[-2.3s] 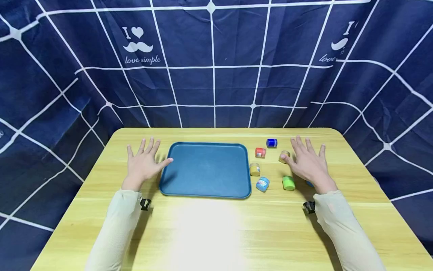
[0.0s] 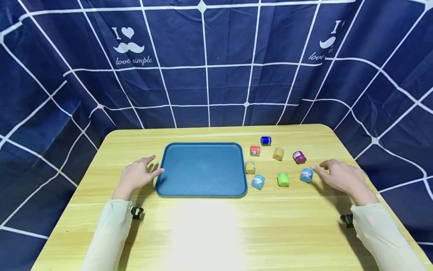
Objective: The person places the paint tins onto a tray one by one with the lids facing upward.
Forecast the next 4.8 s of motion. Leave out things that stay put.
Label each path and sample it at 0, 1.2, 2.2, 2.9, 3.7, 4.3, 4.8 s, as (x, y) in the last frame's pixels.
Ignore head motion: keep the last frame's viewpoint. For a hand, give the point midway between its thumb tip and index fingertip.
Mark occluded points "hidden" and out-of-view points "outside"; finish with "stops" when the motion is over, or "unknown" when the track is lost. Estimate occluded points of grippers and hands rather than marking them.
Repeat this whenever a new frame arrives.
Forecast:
light blue paint tin: (306, 175) (306, 175) (301, 173) (301, 175) (293, 161) (272, 152) (252, 156)
left hand: (164, 162) (164, 170) stops
right hand: (325, 166) (315, 177) (312, 175) (310, 175) (304, 162) (281, 153) (261, 158)

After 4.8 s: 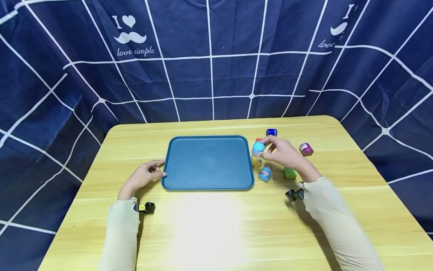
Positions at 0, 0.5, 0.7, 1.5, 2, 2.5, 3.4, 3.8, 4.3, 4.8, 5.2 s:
light blue paint tin: (258, 149) (249, 162) (247, 166) (242, 175) stops
right hand: (268, 151) (259, 164) (256, 168) (251, 176) (249, 175) (253, 167) (301, 159) (303, 166) (300, 171) stops

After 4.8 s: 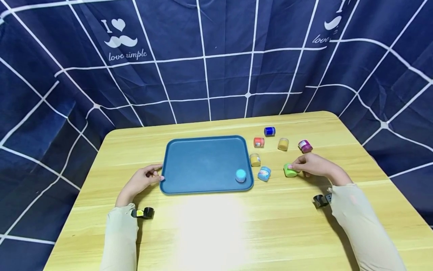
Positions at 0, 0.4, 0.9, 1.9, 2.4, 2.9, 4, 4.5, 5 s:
lime green paint tin: (290, 170) (289, 170) (290, 171) (284, 156) (271, 152) (249, 155) (239, 158) stops
right hand: (298, 170) (297, 169) (297, 169) (293, 155) (280, 151) (258, 153) (246, 157) stops

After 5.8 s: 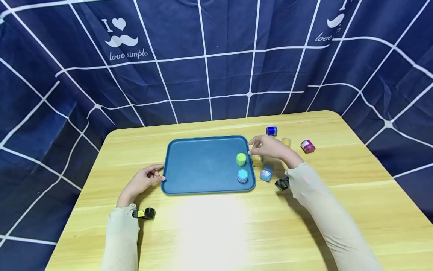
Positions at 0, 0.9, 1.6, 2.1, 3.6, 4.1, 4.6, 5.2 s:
ochre yellow paint tin: (286, 143) (286, 143) (285, 143) (284, 143) (284, 143) (284, 137) (277, 132) (261, 131)
right hand: (256, 149) (293, 135) (293, 140) (291, 142) (291, 140) (290, 135) (283, 130) (268, 129)

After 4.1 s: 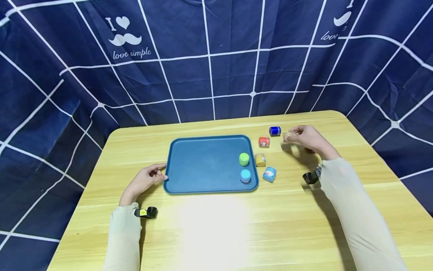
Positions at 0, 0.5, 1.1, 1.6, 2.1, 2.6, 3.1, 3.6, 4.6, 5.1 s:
ochre yellow paint tin: (288, 138) (281, 132) (265, 131) (253, 134) (246, 136) (244, 139) (244, 141) stops
right hand: (294, 135) (287, 130) (272, 129) (260, 134) (252, 135) (251, 138) (251, 141) stops

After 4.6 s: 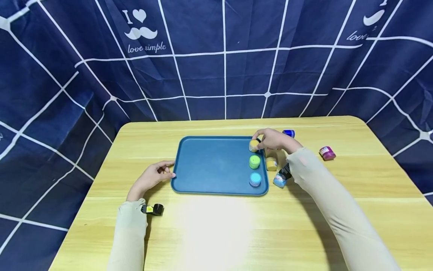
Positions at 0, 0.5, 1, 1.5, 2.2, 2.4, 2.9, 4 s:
right hand: (262, 145) (261, 145) (268, 141) (289, 154) (294, 175) (293, 177) (291, 178) (293, 181)

